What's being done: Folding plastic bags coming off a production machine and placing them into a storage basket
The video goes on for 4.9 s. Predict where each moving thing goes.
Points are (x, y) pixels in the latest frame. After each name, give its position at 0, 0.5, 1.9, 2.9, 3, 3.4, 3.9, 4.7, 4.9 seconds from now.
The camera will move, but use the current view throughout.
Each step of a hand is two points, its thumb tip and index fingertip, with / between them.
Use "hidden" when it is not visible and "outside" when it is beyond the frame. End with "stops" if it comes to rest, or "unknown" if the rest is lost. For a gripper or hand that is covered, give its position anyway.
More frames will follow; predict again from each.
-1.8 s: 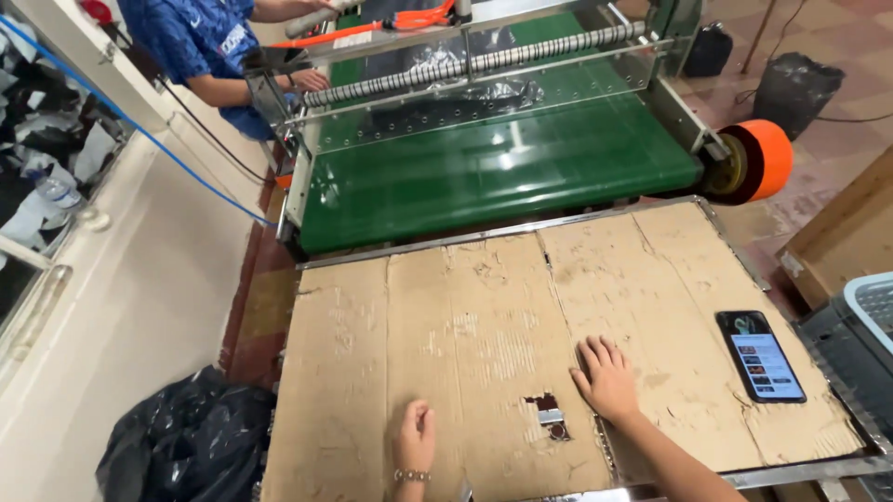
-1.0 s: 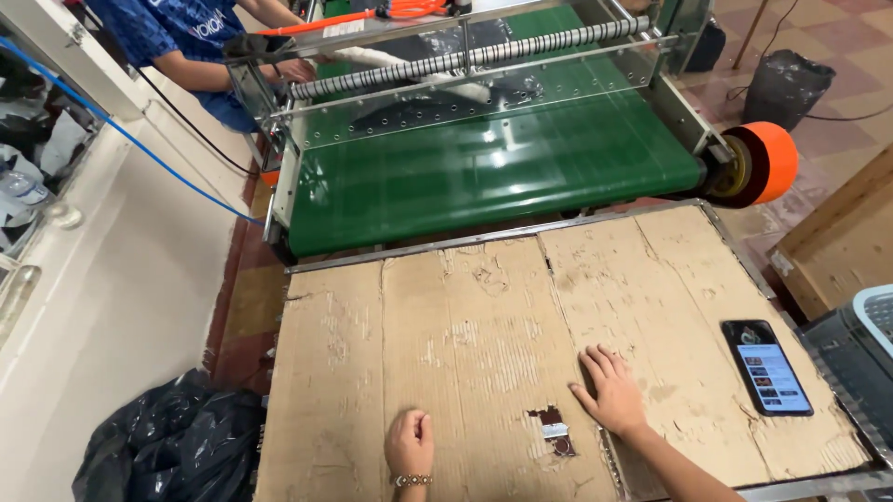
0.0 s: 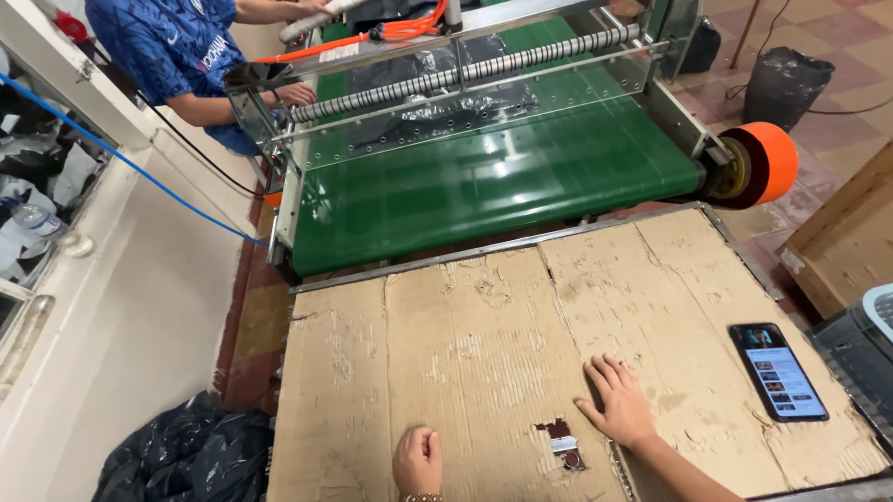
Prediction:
black plastic bag stack: (441, 95) (441, 95) (441, 95) (441, 95) (441, 95) (441, 95) (441, 95) (470, 203) (480, 247)
left hand: (431, 433)/(432, 439) (431, 432)/(432, 438) (432, 434)/(433, 436) (431, 435)/(432, 438) (430, 435)/(432, 438) (441, 414)/(441, 414) (459, 288)/(461, 294) (441, 282)/(453, 302) (431, 328)/(444, 325)
right hand: (573, 399)/(585, 361) (572, 398)/(581, 363) (572, 399)/(581, 363) (572, 400)/(581, 365) (572, 400)/(581, 364) (571, 399)/(580, 364) (570, 402)/(578, 367) (643, 328)/(631, 329) (671, 298)/(652, 303)

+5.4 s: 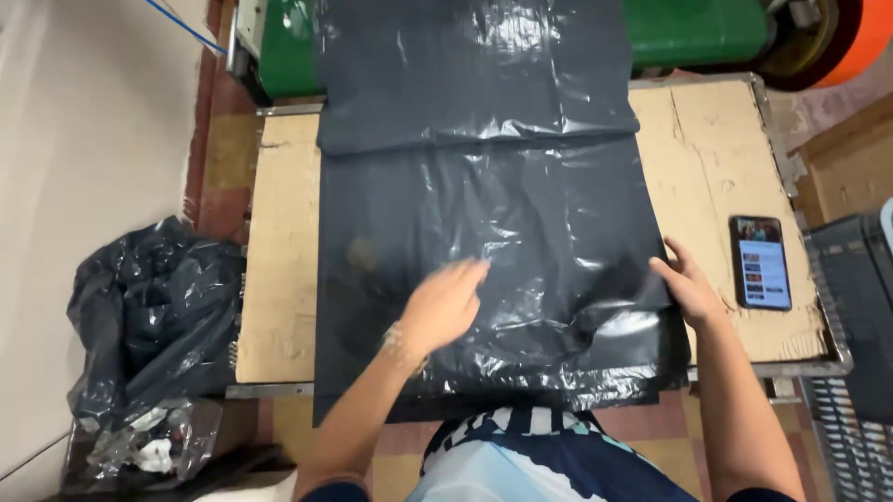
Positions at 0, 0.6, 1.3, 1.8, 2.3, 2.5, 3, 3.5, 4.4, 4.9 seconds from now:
black plastic bag stack: (481, 209) (482, 232) (488, 280) (513, 144) (499, 129) (502, 153) (488, 211) (492, 167) (502, 103) (490, 140)
left hand: (476, 304)/(488, 283) (358, 316)/(314, 325) (243, 360)/(235, 340) (284, 164)/(276, 141) (323, 255)/(320, 273) (322, 301)/(321, 308) (373, 367)/(363, 351) (451, 283)/(423, 249) (457, 149)/(442, 117) (426, 134)/(431, 131)
right hand: (653, 260)/(665, 240) (618, 299)/(614, 281) unknown

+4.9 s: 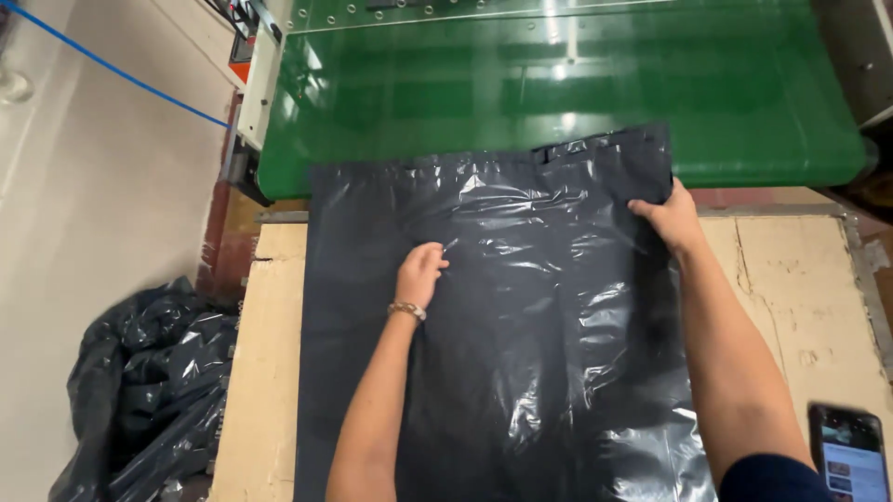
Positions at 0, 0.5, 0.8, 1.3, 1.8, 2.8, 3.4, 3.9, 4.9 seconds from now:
black plastic bag stack: (495, 335) (503, 401) (506, 405) (509, 401) (506, 445) (507, 447) (509, 441) (505, 440) (609, 453)
left hand: (434, 251)/(441, 245) (267, 283)/(310, 289) (327, 282)/(307, 267) (370, 291)/(360, 265) (281, 376)/(284, 375) (443, 484)/(419, 441) (480, 409)/(456, 361) (397, 501)/(394, 470) (503, 416)/(486, 419)
right hand: (628, 205)/(648, 187) (670, 315)/(663, 306) (702, 305)/(667, 292) (615, 277)/(618, 249) (755, 367)/(758, 375) (537, 497)/(555, 434) (522, 405)/(553, 353) (508, 486)/(518, 437) outside

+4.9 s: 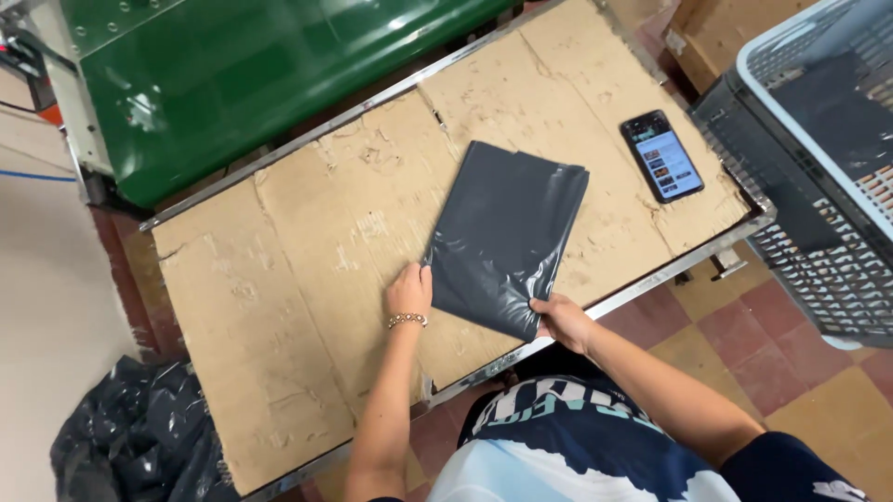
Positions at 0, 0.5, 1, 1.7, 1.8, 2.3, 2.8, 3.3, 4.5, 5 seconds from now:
black plastic bag stack: (505, 237) (504, 243) (697, 189) outside (864, 79) (813, 132) (837, 123) (839, 84) (839, 84) hidden
left hand: (428, 267)/(419, 280) (460, 223)/(440, 218) (683, 184)/(665, 180) (616, 180)/(605, 172) (579, 203)/(570, 199) (587, 214)/(580, 210) (592, 224)/(589, 221) (479, 285)/(489, 280) (371, 307)/(355, 299) (373, 304)/(363, 298)
right hand: (524, 301)/(522, 303) (538, 319)/(535, 318) (726, 217)/(708, 187) outside outside (879, 142)/outside (760, 188)/(746, 145) (777, 95)/(770, 82) (497, 245)/(507, 216) (497, 244)/(506, 214)

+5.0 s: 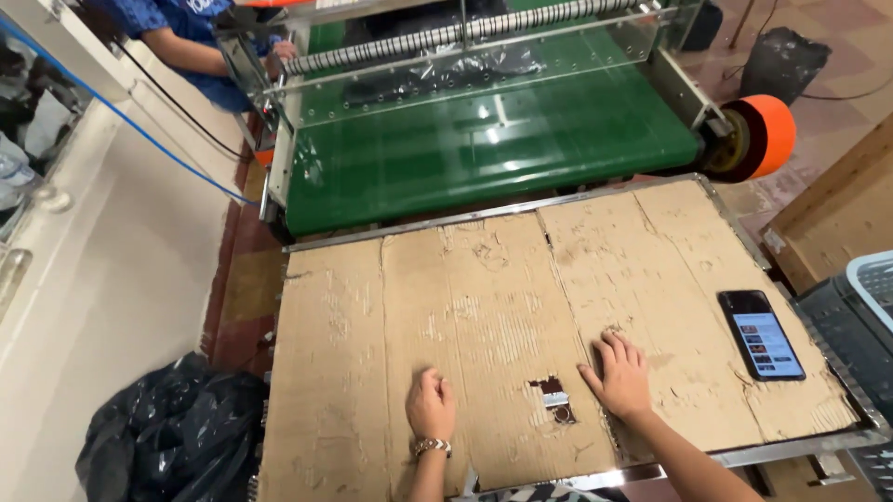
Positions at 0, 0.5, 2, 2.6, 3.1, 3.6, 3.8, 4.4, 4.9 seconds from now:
black plastic bag stack: (440, 59) (440, 59) (440, 59) (440, 59) (463, 203) (480, 339) (470, 296) (484, 277) (492, 304)
left hand: (443, 382)/(437, 373) (442, 379)/(439, 374) (457, 268)/(457, 274) (433, 212)/(442, 216) (434, 286)/(433, 287) unknown
right hand: (579, 365)/(594, 341) (577, 362)/(591, 335) (578, 367)/(587, 340) (579, 368)/(586, 340) (629, 319)/(643, 284) (715, 410)/(714, 413) (691, 338)/(691, 339) (664, 351)/(679, 368) (693, 389)/(702, 391)

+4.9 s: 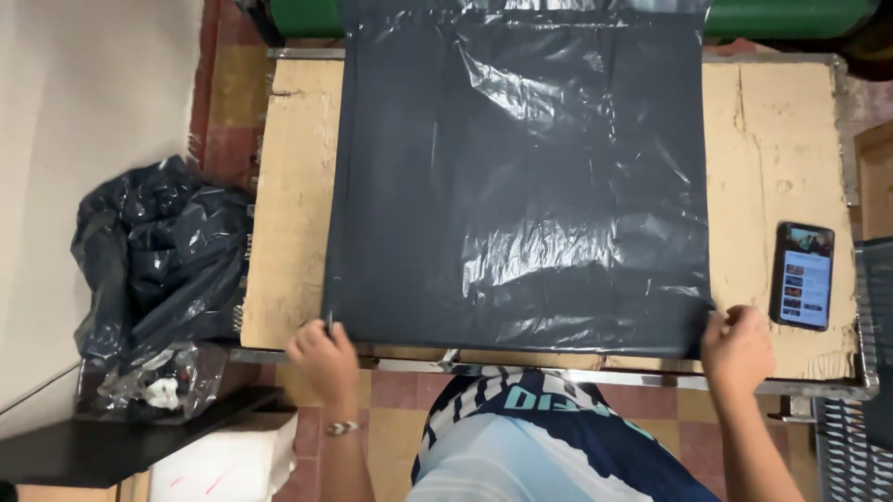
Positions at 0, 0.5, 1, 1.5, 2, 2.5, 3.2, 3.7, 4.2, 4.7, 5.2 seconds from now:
black plastic bag stack: (519, 181) (539, 164) (562, 131) (547, 107) (548, 122) (553, 140) (533, 167) (530, 178) (519, 264) (567, 245) (595, 235)
left hand: (339, 324)/(332, 328) (428, 298)/(406, 264) (482, 187)/(467, 149) (461, 121)/(447, 91) (416, 67)/(448, 83) (348, 123)/(340, 135) (373, 131)/(370, 109) (320, 214)/(328, 207) (364, 328)/(375, 318) (442, 278)/(412, 242) (441, 258)/(412, 215)
right hand: (706, 315)/(715, 318) (606, 305)/(617, 268) (565, 184)/(593, 154) (636, 71)/(684, 48) (674, 81)/(688, 62) (690, 149)/(683, 144) (645, 128)/(654, 104) (746, 207)/(747, 210) (659, 333)/(662, 322) (594, 274)/(625, 234) (599, 235)/(636, 196)

